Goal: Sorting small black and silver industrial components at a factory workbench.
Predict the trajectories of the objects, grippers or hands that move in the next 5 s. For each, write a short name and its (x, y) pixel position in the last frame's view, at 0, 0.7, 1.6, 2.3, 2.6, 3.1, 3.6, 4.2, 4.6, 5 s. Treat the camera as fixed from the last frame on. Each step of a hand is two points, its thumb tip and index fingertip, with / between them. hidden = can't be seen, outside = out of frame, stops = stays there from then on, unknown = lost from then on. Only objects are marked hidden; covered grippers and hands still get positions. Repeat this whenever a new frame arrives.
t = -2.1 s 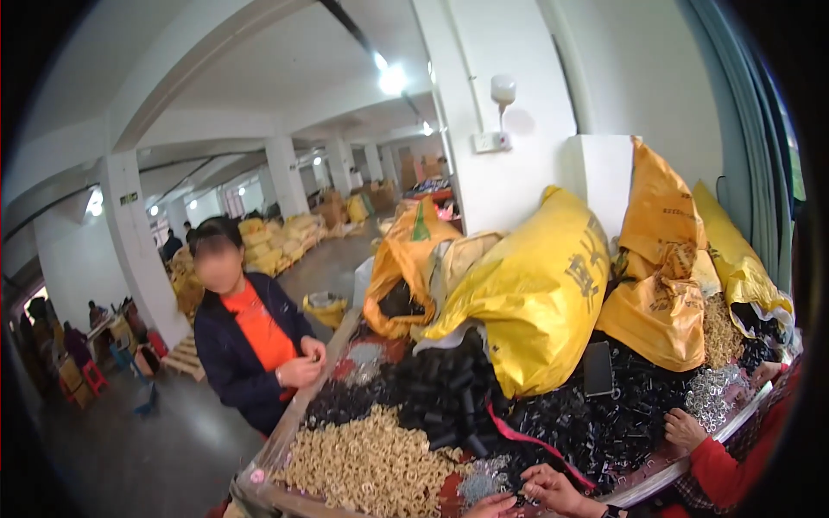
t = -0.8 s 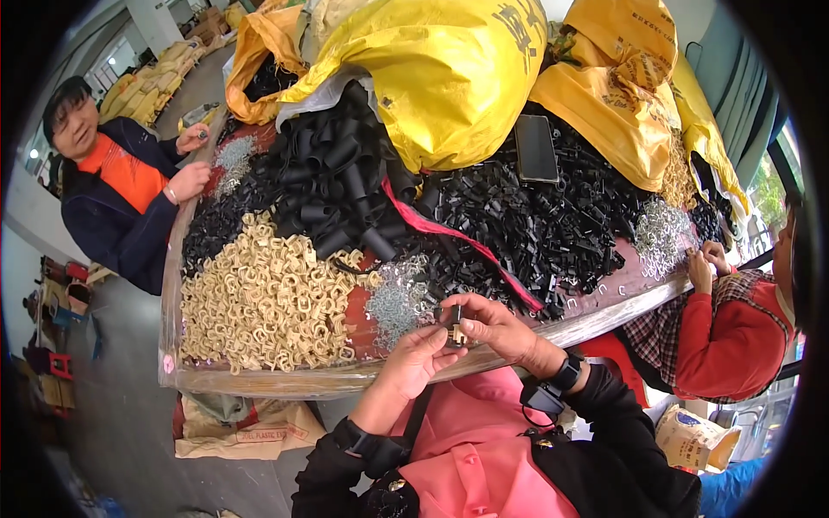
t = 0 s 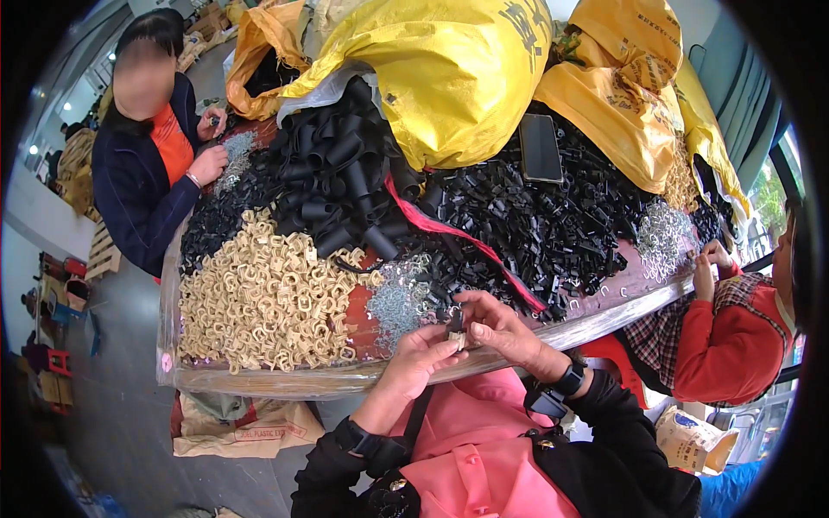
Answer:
black clip with beige ring: (456, 329) (351, 341) (385, 332) (443, 327) (451, 335) (406, 322) (370, 321) (433, 343) hidden hidden
black plastic tube: hidden hidden hidden hidden hidden hidden (416, 289) (464, 344) (469, 342) (486, 358)
left hand: (449, 340)/(456, 331) (348, 352)/(355, 338) (382, 338)/(388, 330) (435, 342)/(439, 329) (442, 343)/(449, 330) (403, 332)/(411, 323) (367, 331)/(369, 313) (438, 347)/(441, 328) (446, 339)/(444, 313) (469, 351)/(464, 310)
right hand: (474, 329)/(459, 303) (452, 333)/(450, 320) (477, 299)/(475, 299) (455, 341)/(453, 327) (455, 350)/(455, 326) (410, 283)/(412, 264) (424, 306)/(411, 276) (474, 357)/(460, 329) (478, 383)/(451, 324) (480, 399)/(449, 340)

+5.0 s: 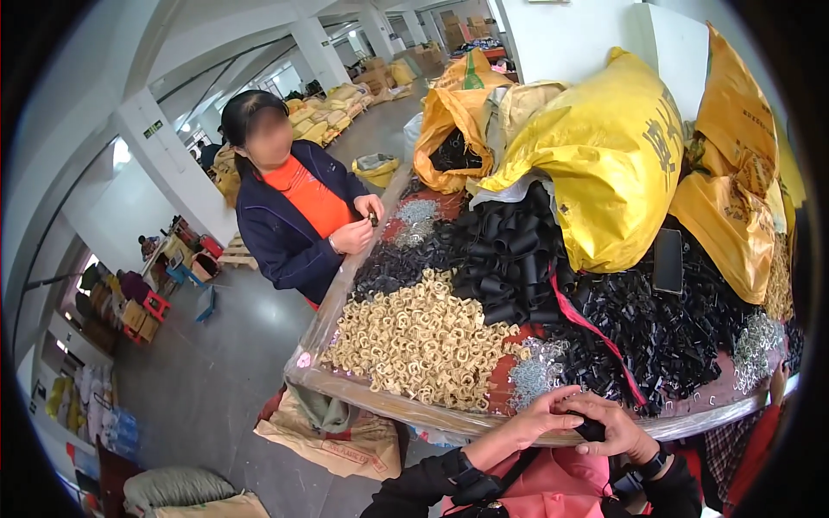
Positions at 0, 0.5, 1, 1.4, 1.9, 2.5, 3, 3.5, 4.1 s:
black plastic tube: (589, 427) (591, 423) (650, 448) hidden hidden hidden hidden hidden hidden
black plastic clip: hidden hidden hidden hidden hidden hidden (625, 391) (609, 397) (603, 401)
left hand: (578, 420)/(583, 390) (585, 423)/(594, 395) (560, 405)/(566, 389) (572, 405)/(577, 394) (609, 404)/(613, 384) (632, 380)/(633, 378) (619, 396)/(624, 393) (602, 400)/(608, 396) (592, 404)/(601, 399)
right hand: (576, 455)/(568, 405) (575, 440)/(576, 415) (649, 449)/(633, 448) (628, 497)/(636, 486) (664, 351)/(668, 350) (655, 363)/(659, 359) (679, 402)/(683, 402) (694, 398)/(698, 398) (697, 397)/(700, 395)

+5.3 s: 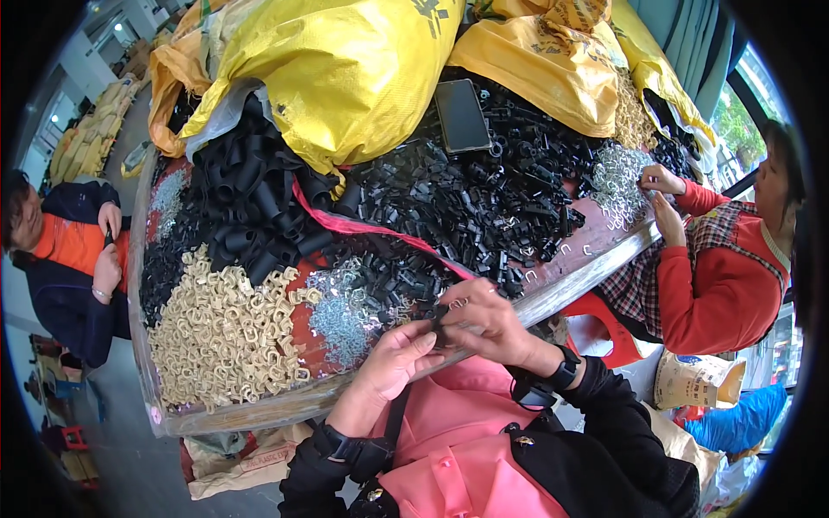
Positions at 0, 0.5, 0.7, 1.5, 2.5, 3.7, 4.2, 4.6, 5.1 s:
black plastic clip: (439, 328) (424, 322) (421, 321) (420, 309) (419, 304) (421, 307) (395, 317) (383, 312) (378, 318)
red fabric strap: (382, 232) (382, 232) (382, 232) (382, 232) (382, 232) (382, 232) (382, 232) (341, 230) (333, 239)
left hand: (427, 334)/(440, 323) (410, 329)/(421, 322) (407, 328)/(416, 324) (404, 311)/(412, 308) (409, 309)/(414, 306) (408, 318)/(419, 305) (379, 329)/(390, 313) (369, 325)/(380, 312) (366, 325)/(375, 313)
right hand: (455, 333)/(453, 322) (459, 306)/(466, 294) (458, 301)/(463, 289) (459, 291)/(464, 281) (466, 292)/(469, 283) (442, 325)/(425, 296) (411, 315)/(399, 298) (402, 289)/(400, 268) (412, 285)/(416, 278)

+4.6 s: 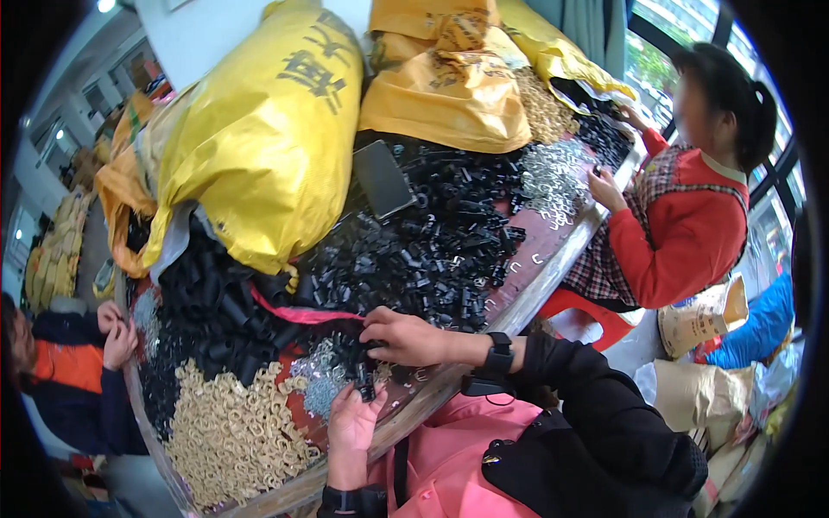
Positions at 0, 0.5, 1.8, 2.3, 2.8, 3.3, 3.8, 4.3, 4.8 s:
black plastic clip: (364, 379) (362, 386) (370, 366) (369, 364) (380, 361) (394, 362) (413, 371) stops
red fabric strap: (308, 315) (305, 323) (340, 230) stops
left hand: (355, 395)/(362, 381) (352, 395)/(358, 383) (358, 378)/(368, 367) (363, 379)/(370, 366) (371, 374)/(376, 362) (386, 376)/(386, 362) (402, 378)/(405, 365) (407, 376)/(414, 363) (407, 386)/(410, 373)
right hand: (374, 355)/(366, 338) (384, 348)/(385, 340) (403, 350)/(396, 341) (393, 378)/(394, 368) (398, 359)/(404, 362) (411, 352)/(417, 356) (423, 370)/(424, 366) (426, 374)/(428, 369) (423, 381)/(422, 365)

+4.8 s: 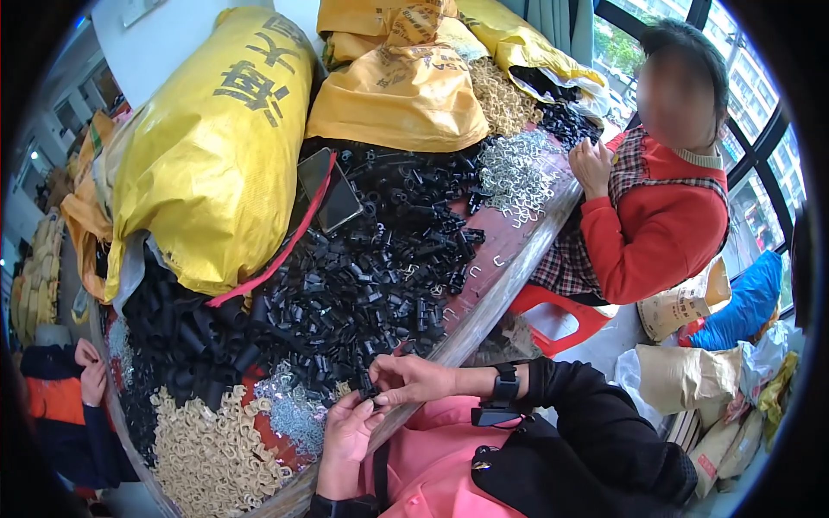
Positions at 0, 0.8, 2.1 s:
black plastic clip: (367, 386) (386, 341) (356, 374)
left hand: (367, 403)/(369, 389) (387, 354)/(387, 343) (348, 381)/(348, 374)
right hand: (382, 398)/(380, 381) (404, 340)/(404, 327) (389, 356)/(388, 345)

